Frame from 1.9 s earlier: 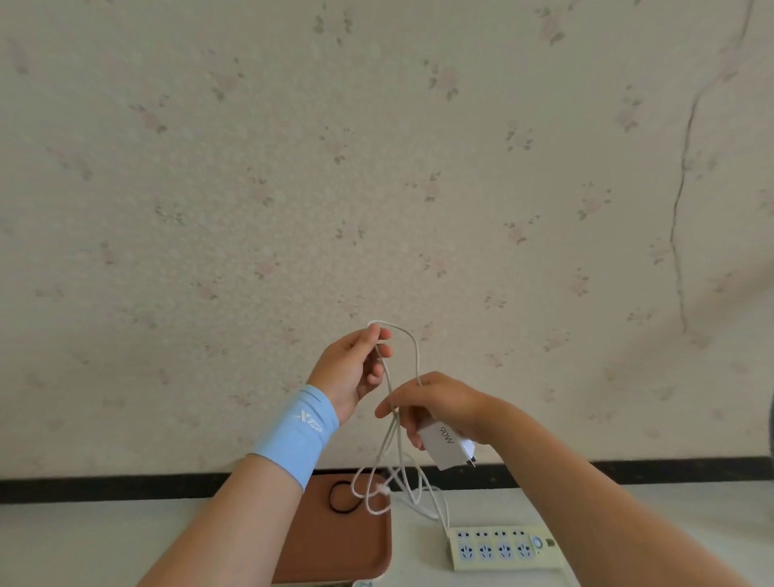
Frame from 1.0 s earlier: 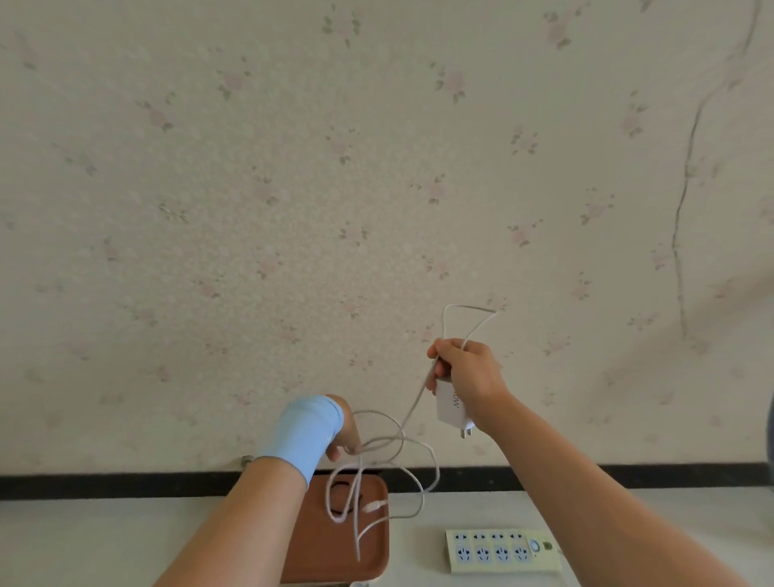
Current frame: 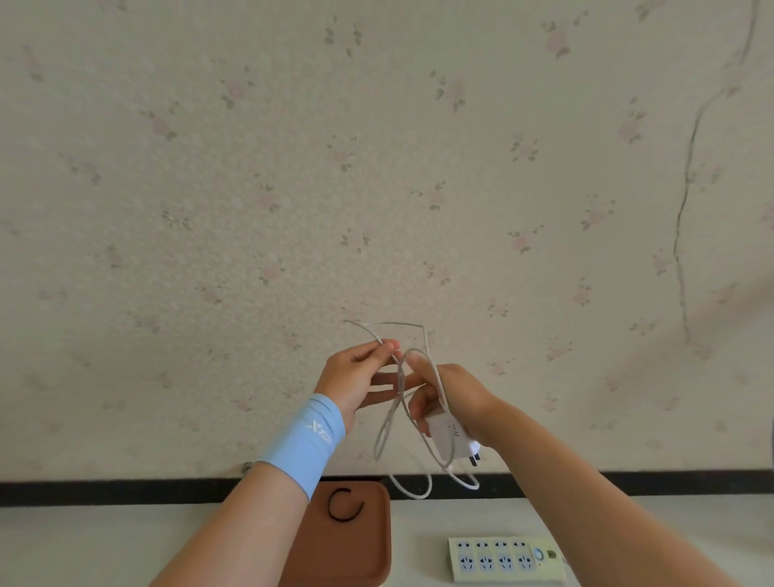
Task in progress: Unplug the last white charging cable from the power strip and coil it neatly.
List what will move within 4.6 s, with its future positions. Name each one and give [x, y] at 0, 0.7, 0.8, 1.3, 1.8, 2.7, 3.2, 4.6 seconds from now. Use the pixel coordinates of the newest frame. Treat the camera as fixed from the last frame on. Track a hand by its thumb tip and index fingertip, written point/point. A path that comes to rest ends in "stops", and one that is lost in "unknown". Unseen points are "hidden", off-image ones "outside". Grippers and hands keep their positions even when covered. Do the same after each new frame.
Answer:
white charger with cable: [449, 437] [484, 466] [483, 464] [460, 451] [468, 416] [479, 433] [454, 426] [464, 479]
left hand: [392, 347]/[402, 348] [334, 333]/[343, 338] [343, 339]/[352, 343] [376, 344]/[390, 343] [407, 424]/[418, 426] [297, 388]/[304, 367] [393, 430]/[423, 404] [315, 322]/[321, 313]
right hand: [404, 353]/[396, 393] [420, 477]/[429, 469] [422, 484]/[422, 466] [395, 415]/[401, 426] [439, 356]/[436, 372] [457, 388]/[453, 397] [423, 363]/[426, 381] [384, 444]/[402, 475]

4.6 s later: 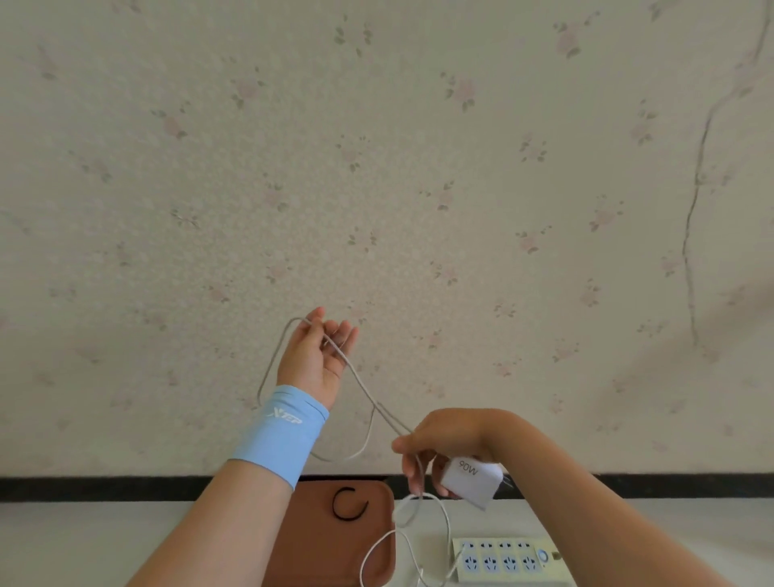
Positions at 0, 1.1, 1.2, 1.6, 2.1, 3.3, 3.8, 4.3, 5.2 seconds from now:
white charger with cable: [472, 479] [462, 449] [460, 446] [480, 469] [456, 440] [468, 466] [460, 440] [471, 458] [473, 460]
left hand: [323, 322]/[329, 312] [378, 353]/[385, 363] [410, 375]/[410, 382] [361, 346]/[357, 334] [385, 374]/[375, 376] [319, 330]/[330, 333] [403, 359]/[409, 378] [381, 364]/[386, 357] [378, 364]/[387, 375]
right hand: [391, 444]/[409, 475] [401, 399]/[402, 415] [398, 394]/[401, 413] [413, 448]/[412, 454] [404, 383]/[404, 402] [396, 412]/[401, 452] [404, 384]/[404, 404] [400, 406]/[405, 428] [403, 393]/[406, 446]

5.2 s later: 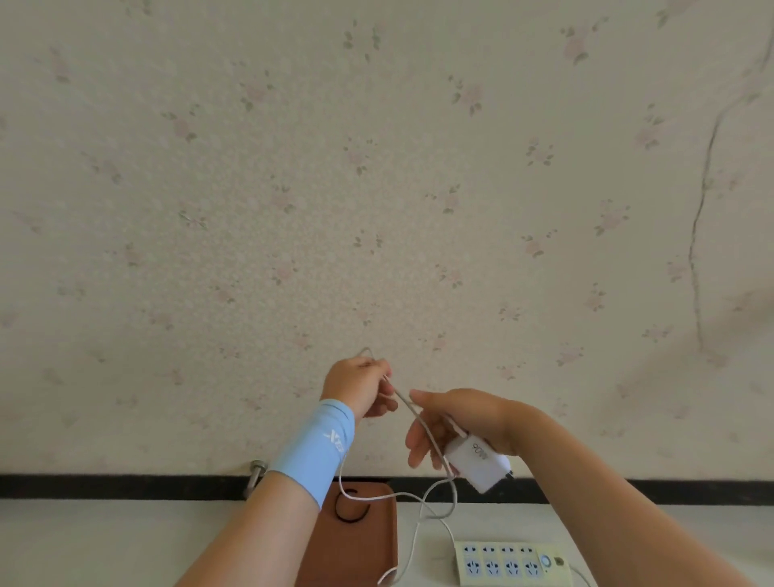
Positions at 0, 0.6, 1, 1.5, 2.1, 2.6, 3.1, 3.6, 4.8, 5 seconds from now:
white charger with cable: [478, 464] [463, 459] [460, 466] [453, 473] [495, 439] [459, 487] [495, 496] [468, 458] [477, 489] [466, 488]
left hand: [383, 366]/[392, 377] [392, 363]/[397, 372] [357, 351]/[366, 357] [384, 350]/[393, 347] [398, 381]/[382, 404] [377, 335]/[384, 351] [365, 336]/[348, 366] [421, 413]/[435, 411] [398, 350]/[410, 351] [376, 338]/[387, 337]
right hand: [407, 395]/[411, 448] [406, 387]/[405, 429] [413, 397]/[408, 426] [420, 410]/[395, 416] [472, 377]/[473, 385] [379, 446]/[399, 461] [407, 476]/[424, 495] [435, 371]/[440, 395] [399, 437]/[408, 453] [402, 441]/[406, 455]

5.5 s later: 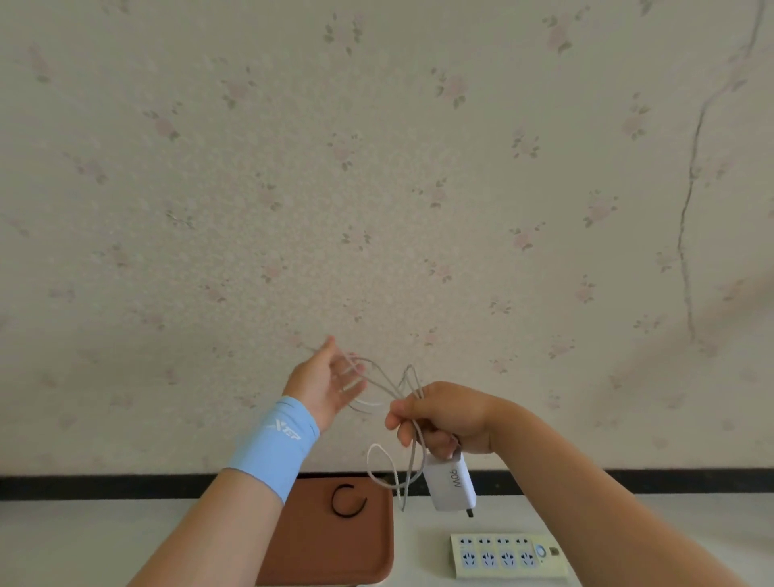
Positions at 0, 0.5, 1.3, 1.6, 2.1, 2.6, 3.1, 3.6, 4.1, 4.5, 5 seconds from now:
white charger with cable: [449, 482] [463, 448] [461, 470] [466, 470] [459, 457] [459, 442] [456, 484] [429, 469] [461, 477] [443, 476] [427, 482]
left hand: [339, 339]/[358, 352] [416, 400]/[425, 417] [354, 348]/[365, 360] [374, 365]/[378, 368] [398, 384]/[380, 407] [361, 346]/[365, 373] [362, 324]/[376, 363] [373, 336]/[392, 357] [343, 337]/[350, 354] [323, 335]/[312, 357] [312, 335]/[317, 348]
right hand: [394, 406]/[392, 430] [439, 354]/[421, 375] [381, 406]/[420, 435] [390, 414]/[429, 442] [430, 374]/[440, 389] [427, 365]/[419, 383] [368, 464]/[383, 464] [385, 398]/[395, 426] [380, 472]/[399, 466] [357, 455]/[386, 482] [382, 430]/[369, 439]

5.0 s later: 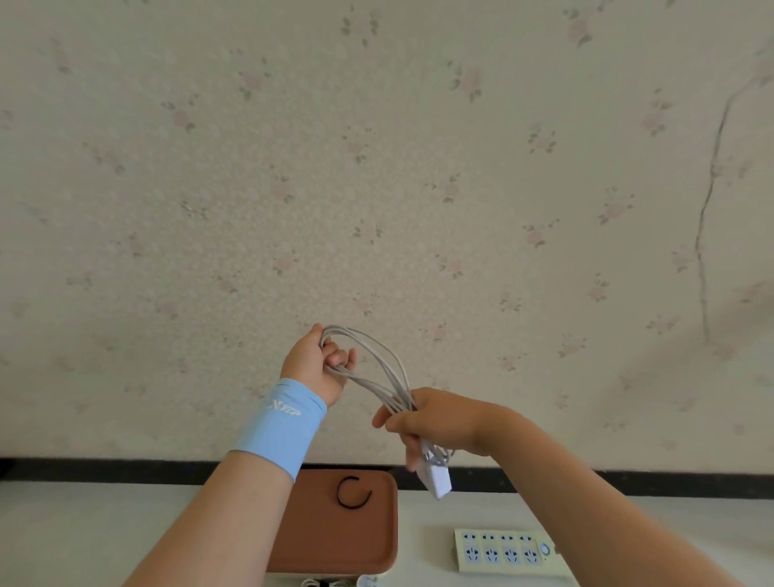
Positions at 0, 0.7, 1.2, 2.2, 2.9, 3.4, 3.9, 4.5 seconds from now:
white charger with cable: [434, 476] [471, 465] [447, 436] [460, 457] [445, 488] [413, 480] [432, 462] [395, 410]
left hand: [322, 328]/[327, 340] [410, 421]/[406, 416] [402, 362]/[397, 385] [414, 342]/[435, 355] [403, 322]/[417, 347] [374, 304]/[392, 327] [440, 373]/[439, 390] [379, 337]/[392, 340]
right hand: [390, 423]/[377, 432] [414, 411]/[421, 416] [407, 393]/[417, 411] [389, 390]/[402, 403] [379, 439]/[391, 443] [369, 436]/[364, 440] [387, 409]/[384, 410] [390, 410]/[380, 399]

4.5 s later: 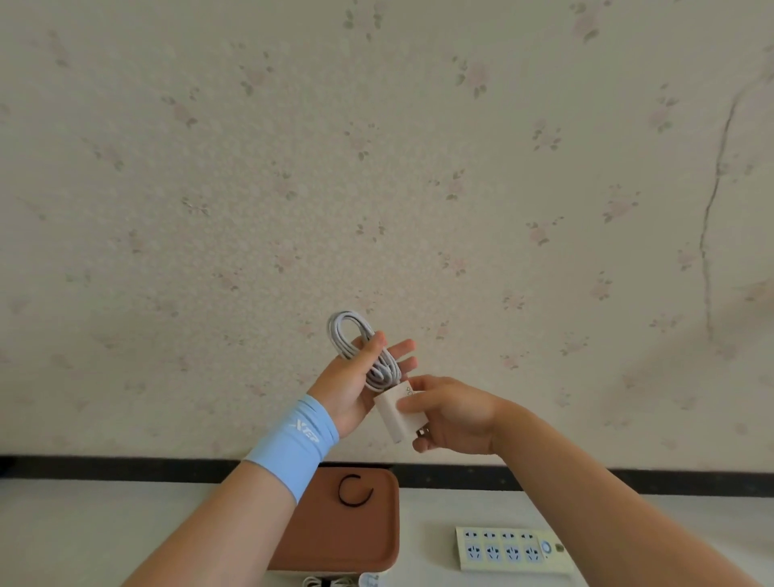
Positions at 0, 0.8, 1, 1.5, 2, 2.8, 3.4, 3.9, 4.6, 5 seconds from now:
white charger with cable: [399, 409] [299, 491] [297, 511] [292, 533] [302, 521] [346, 464] [386, 451] [382, 448] [369, 448] [380, 443]
black cable tie strap: [356, 490] [356, 490] [356, 490] [356, 490] [357, 486] [437, 392] [458, 372] [443, 337] [395, 345] [393, 361]
left hand: [383, 335]/[396, 338] [340, 445]/[333, 450] [333, 470]/[327, 484] [323, 491]/[321, 499] [338, 471]/[337, 482] [386, 404]/[388, 404] [431, 392]/[429, 397] [430, 398]/[422, 394] [412, 378]/[401, 401] [424, 402]/[415, 403]
right hand: [394, 409]/[383, 397] [401, 460]/[380, 463] [386, 484]/[376, 489] [364, 525]/[355, 510] [352, 490]/[341, 470] [431, 392]/[434, 373] [438, 340]/[441, 360] [413, 354]/[430, 348] [406, 349]/[396, 370] [392, 365]/[398, 387]

